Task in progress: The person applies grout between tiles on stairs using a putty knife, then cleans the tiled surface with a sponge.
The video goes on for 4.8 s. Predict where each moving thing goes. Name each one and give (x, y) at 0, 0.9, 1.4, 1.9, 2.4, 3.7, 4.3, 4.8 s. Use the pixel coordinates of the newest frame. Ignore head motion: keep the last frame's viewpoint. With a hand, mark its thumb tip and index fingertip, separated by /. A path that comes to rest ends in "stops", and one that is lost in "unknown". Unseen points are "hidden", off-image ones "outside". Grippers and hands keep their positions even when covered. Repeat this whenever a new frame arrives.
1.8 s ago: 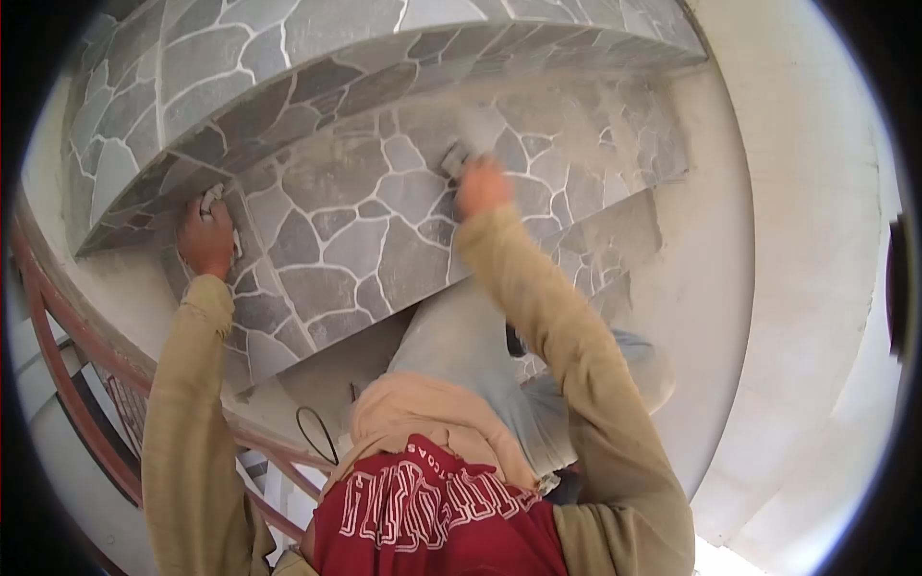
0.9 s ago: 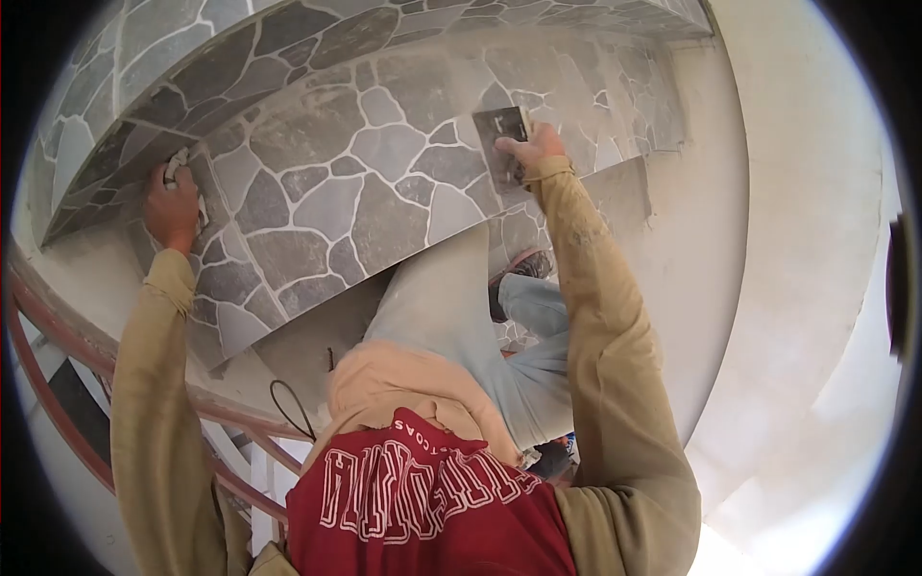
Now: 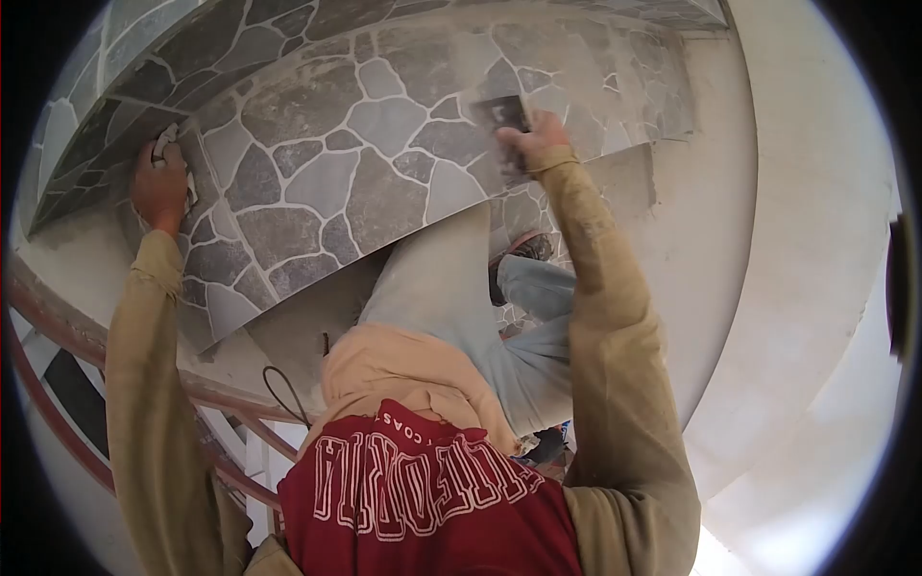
flat metal putty knife: (501, 132) (515, 88) (513, 68) (498, 56) (496, 56) (456, 66) (434, 61) (470, 26)
right hand: (502, 133)/(514, 123) (508, 77)/(524, 78) (499, 60)/(515, 59) (489, 45)/(503, 41) (488, 53)/(499, 43) (462, 62)/(487, 56) (463, 59)/(460, 56) (467, 39)/(460, 30)

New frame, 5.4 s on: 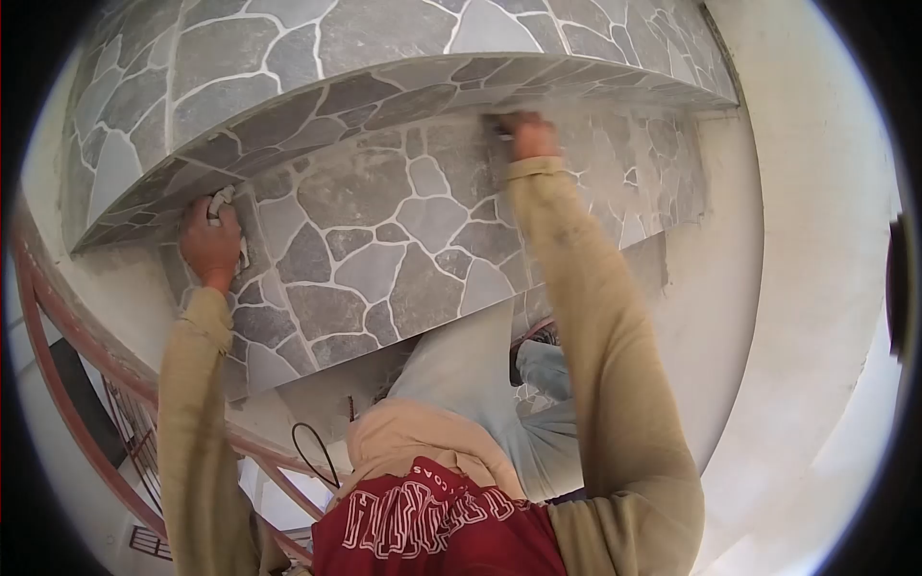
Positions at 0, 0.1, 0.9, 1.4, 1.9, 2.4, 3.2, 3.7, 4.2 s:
flat metal putty knife: (500, 128) (539, 123) (423, 176) (509, 154) (528, 141) (526, 143) (503, 136) (550, 138) (534, 150)
right hand: (508, 131)/(501, 124) (540, 125)/(532, 118) (440, 171)/(441, 165) (515, 143)/(531, 118) (516, 126)/(520, 110) (518, 127)/(539, 106) (509, 130)/(528, 112) (535, 127)/(539, 105) (524, 141)/(535, 122)

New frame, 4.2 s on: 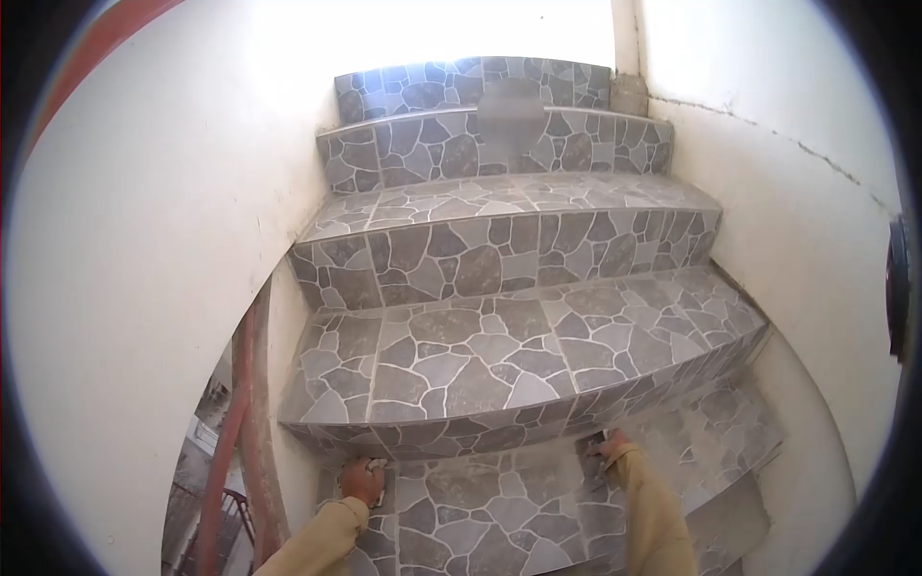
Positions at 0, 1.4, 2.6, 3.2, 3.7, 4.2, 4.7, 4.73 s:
flat metal putty knife: (592, 459) (568, 459) (593, 455) (582, 456) (569, 457) (567, 442) (560, 446) (558, 446)
right hand: (581, 454)/(594, 439) (561, 458)/(575, 445) (577, 448)/(587, 442) (572, 443)/(581, 435) (563, 451)/(582, 431) (568, 456)/(566, 445) (566, 448)/(556, 439) (561, 453)/(553, 445)

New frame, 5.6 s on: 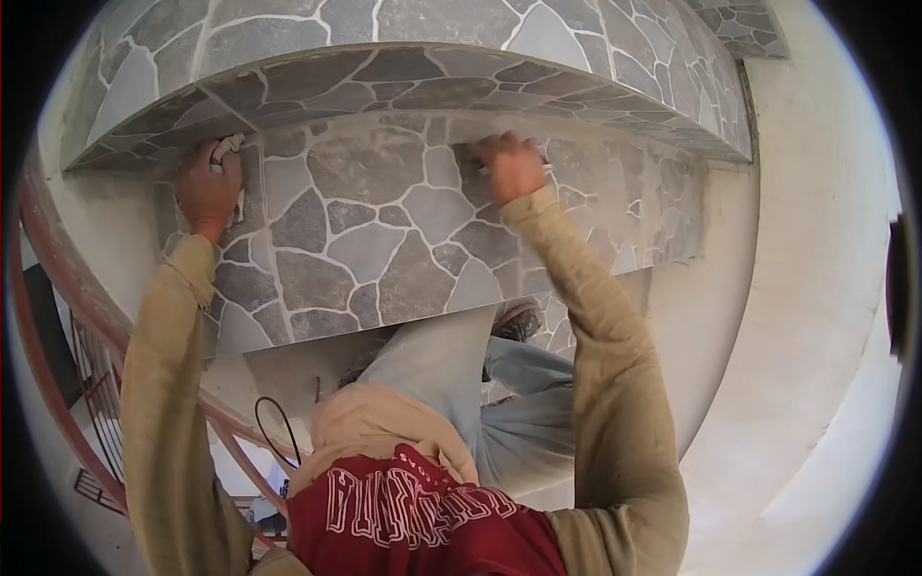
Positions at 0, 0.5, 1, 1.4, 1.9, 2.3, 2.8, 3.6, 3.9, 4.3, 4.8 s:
flat metal putty knife: (478, 160) (484, 149) (476, 151) (526, 136) (464, 158) (458, 134) (470, 138) (468, 138) (433, 153) (402, 157) (446, 162)
right hand: (497, 157)/(482, 143) (503, 149)/(494, 135) (493, 146)/(487, 134) (532, 141)/(523, 125) (461, 162)/(454, 150) (455, 140)/(449, 124) (460, 156)/(455, 134) (449, 155)/(445, 142) (443, 152)/(437, 141) (397, 167)/(391, 149) (451, 162)/(446, 148)

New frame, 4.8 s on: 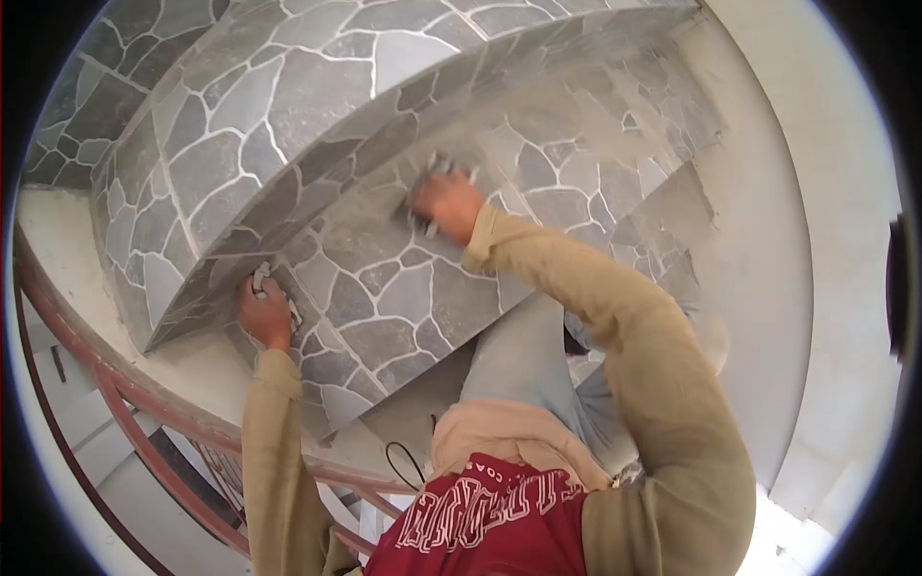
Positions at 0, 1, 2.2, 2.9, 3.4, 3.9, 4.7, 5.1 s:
flat metal putty knife: (429, 192) (423, 197) (448, 249) (413, 237) (374, 205) (368, 202) (425, 197) (438, 170)
crumpled whitish cleaning sponge: (268, 281) (264, 278) (265, 295) (253, 294) stops
left hand: (265, 276)/(258, 274) (262, 279)/(255, 276) (258, 295)/(249, 290) (252, 295)/(241, 290) (250, 299)/(242, 293) (257, 300)/(250, 295) (254, 296)/(246, 290) (251, 295)/(243, 288)
right hand: (432, 189)/(422, 180) (434, 198)/(420, 188) (461, 251)/(442, 235) (422, 231)/(408, 223) (389, 210)/(376, 199) (386, 221)/(375, 213) (434, 198)/(413, 191) (443, 172)/(422, 161)

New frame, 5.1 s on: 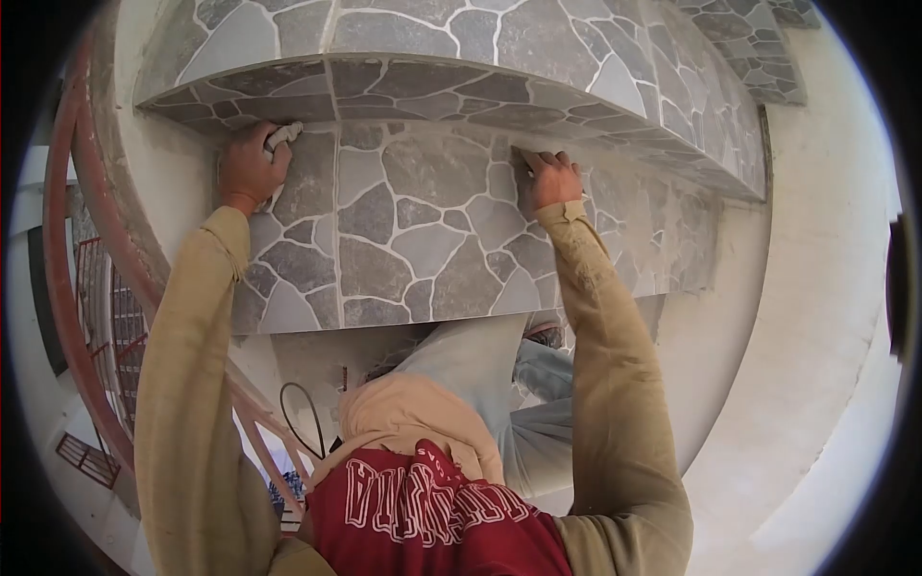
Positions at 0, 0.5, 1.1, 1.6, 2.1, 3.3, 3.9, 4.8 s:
flat metal putty knife: (529, 168) (526, 163) (529, 155) (525, 169) (506, 178) (508, 153) (513, 146) (470, 167)
right hand: (532, 173)/(522, 151) (526, 172)/(515, 147) (529, 170)/(517, 148) (520, 181)/(512, 160) (510, 176)/(498, 158) (508, 164)/(499, 149) (518, 164)/(503, 137) (470, 170)/(461, 155)

